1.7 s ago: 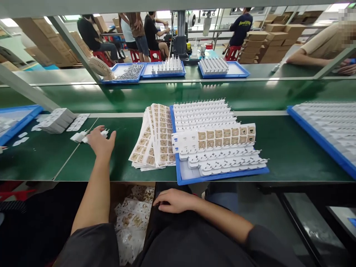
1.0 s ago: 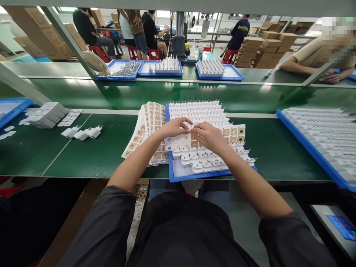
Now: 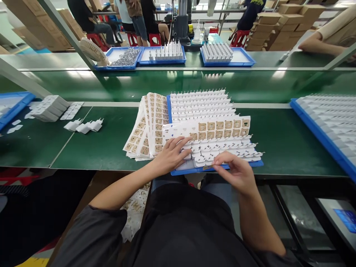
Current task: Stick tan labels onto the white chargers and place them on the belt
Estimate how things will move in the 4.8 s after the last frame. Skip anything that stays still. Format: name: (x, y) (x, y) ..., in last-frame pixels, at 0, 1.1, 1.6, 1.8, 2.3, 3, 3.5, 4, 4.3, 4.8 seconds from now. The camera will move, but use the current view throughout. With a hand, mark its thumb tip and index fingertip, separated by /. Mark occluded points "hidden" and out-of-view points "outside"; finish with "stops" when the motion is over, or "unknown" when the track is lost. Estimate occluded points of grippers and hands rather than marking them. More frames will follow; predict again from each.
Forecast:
white charger: hidden (188, 163) (186, 163) (185, 165) (184, 165) (183, 164) (182, 162) (180, 165) (150, 157) (112, 133)
tan label: (208, 168) (190, 177) (189, 174) (190, 166) (188, 166) (184, 167) (186, 170) (182, 169) (160, 193) hidden
left hand: (185, 159)/(191, 152) (187, 172)/(186, 155) (185, 171)/(185, 157) (186, 172)/(184, 159) (186, 172)/(183, 159) (183, 171)/(180, 161) (185, 170)/(182, 170) (184, 173)/(177, 166) (157, 162)/(144, 152) (118, 136)/(110, 133)
right hand: (215, 166)/(216, 166) (195, 170)/(197, 170) (193, 167)/(196, 168) (195, 161)/(197, 162) (194, 161)/(196, 161) (187, 161)/(191, 157) (187, 164)/(186, 161) (186, 161)/(184, 162) (163, 189)/(159, 191) (135, 200)/(134, 197)

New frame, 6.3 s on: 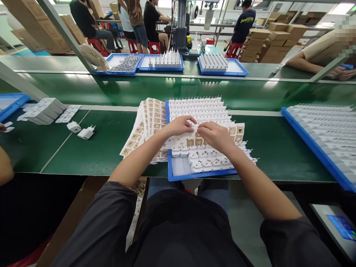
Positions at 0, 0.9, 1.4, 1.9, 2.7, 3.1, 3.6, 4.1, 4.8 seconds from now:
white charger: hidden hidden (174, 156) (186, 167) (187, 169) (186, 169) stops
tan label: (199, 129) (189, 169) (187, 177) (187, 181) (190, 169) (189, 169) (186, 170) (186, 174) (183, 172)
left hand: (192, 131)/(195, 125) (176, 155)/(180, 149) (174, 161)/(165, 151) (189, 177)/(187, 163) (188, 177)/(187, 162) (187, 176)/(186, 162) (186, 176)/(185, 164) (186, 175)/(184, 171) (186, 179)/(179, 168)
right hand: (200, 131)/(198, 135) (196, 169)/(195, 168) (192, 174)/(190, 174) (192, 173)/(192, 174) (196, 164)/(197, 166) (195, 165)/(195, 166) (190, 164)/(193, 164) (189, 167)/(186, 164) (187, 163)/(185, 164)

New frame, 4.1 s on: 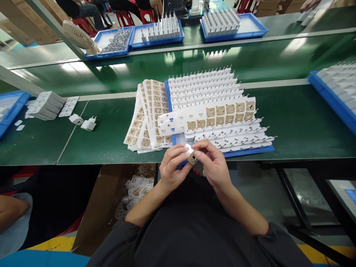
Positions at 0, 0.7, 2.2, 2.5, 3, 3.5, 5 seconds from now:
white charger: (189, 153) (188, 154) (87, 123) (91, 125) stops
tan label: hidden hidden hidden hidden (189, 117) (187, 120) (210, 135)
left hand: (193, 160)/(190, 156) (192, 164)/(184, 153) (99, 119)/(88, 123) (162, 114)/(161, 108) (184, 122)/(182, 115) (183, 122)/(182, 114) (185, 138)/(190, 137)
right hand: (195, 151)/(192, 149) (192, 147)/(191, 149) (168, 185)/(161, 185) (194, 142)/(187, 140) (192, 123)/(187, 121) (188, 123)/(187, 125) (215, 137)/(216, 138)

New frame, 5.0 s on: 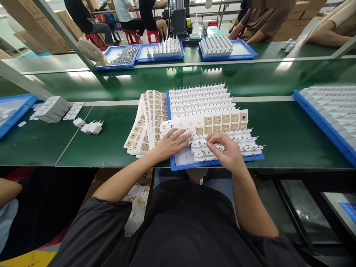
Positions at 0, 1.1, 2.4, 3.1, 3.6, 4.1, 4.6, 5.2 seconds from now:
tan label: (204, 142) (190, 169) (188, 158) (185, 160) (184, 161) (183, 163) stops
left hand: (182, 144)/(187, 144) (190, 167)/(180, 155) (188, 166)/(183, 153) (188, 167)/(184, 153) (187, 166)/(184, 154) (187, 167)/(177, 161) (186, 165)/(173, 161) (187, 168)/(174, 164)
right hand: (209, 144)/(209, 144) (194, 162)/(196, 162) (194, 153)/(196, 155) (191, 155)/(193, 156) (188, 155)/(190, 156) (187, 156)/(185, 154) (186, 159)/(184, 153) (188, 157)/(186, 157)

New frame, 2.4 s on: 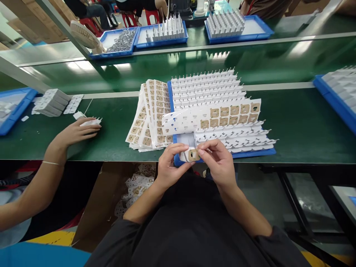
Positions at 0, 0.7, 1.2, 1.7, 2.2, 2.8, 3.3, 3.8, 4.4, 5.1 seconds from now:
white charger: (188, 155) (187, 156) (185, 156) (186, 155) (185, 155) (186, 158) (110, 139) (107, 121) (90, 122) (90, 122)
tan label: (192, 154) (190, 156) (189, 157) (188, 159) (186, 157) (186, 160) hidden hidden hidden hidden
left hand: (193, 161)/(188, 148) (192, 162)/(189, 148) (192, 162)/(188, 149) (192, 163)/(181, 158) (190, 161)/(177, 158) (191, 164)/(178, 160) (118, 139)/(100, 135) (109, 124)/(101, 121) (124, 113)/(119, 108) (210, 111)/(213, 102)
right hand: (199, 149)/(202, 150) (196, 151)/(198, 151) (193, 151)/(195, 151) (192, 152)/(190, 150) (190, 155)/(188, 149) (193, 153)/(191, 153) (147, 179)/(144, 180) (153, 179)/(149, 182) (172, 182)/(162, 180) (214, 111)/(210, 112)

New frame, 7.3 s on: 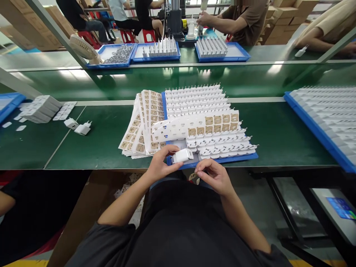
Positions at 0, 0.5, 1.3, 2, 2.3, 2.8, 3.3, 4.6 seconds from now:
white charger: (182, 156) (183, 159) (181, 158) (178, 159) (177, 159) (176, 158) (179, 154) (102, 149)
tan label: (193, 177) (186, 180) (188, 169) (186, 162) (184, 161) (181, 161) (184, 162) hidden
left hand: (183, 163)/(180, 152) (182, 170)/(184, 155) (184, 166)/(181, 153) (185, 167)/(183, 154) (183, 166)/(183, 154) (182, 166)/(179, 154) (182, 164)/(180, 159) (113, 148)/(103, 142)
right hand: (198, 172)/(199, 172) (191, 174)/(192, 174) (192, 161)/(194, 162) (191, 157)/(192, 157) (190, 156)/(191, 157) (184, 157)/(185, 153) (188, 155)/(185, 154) (138, 186)/(135, 188)

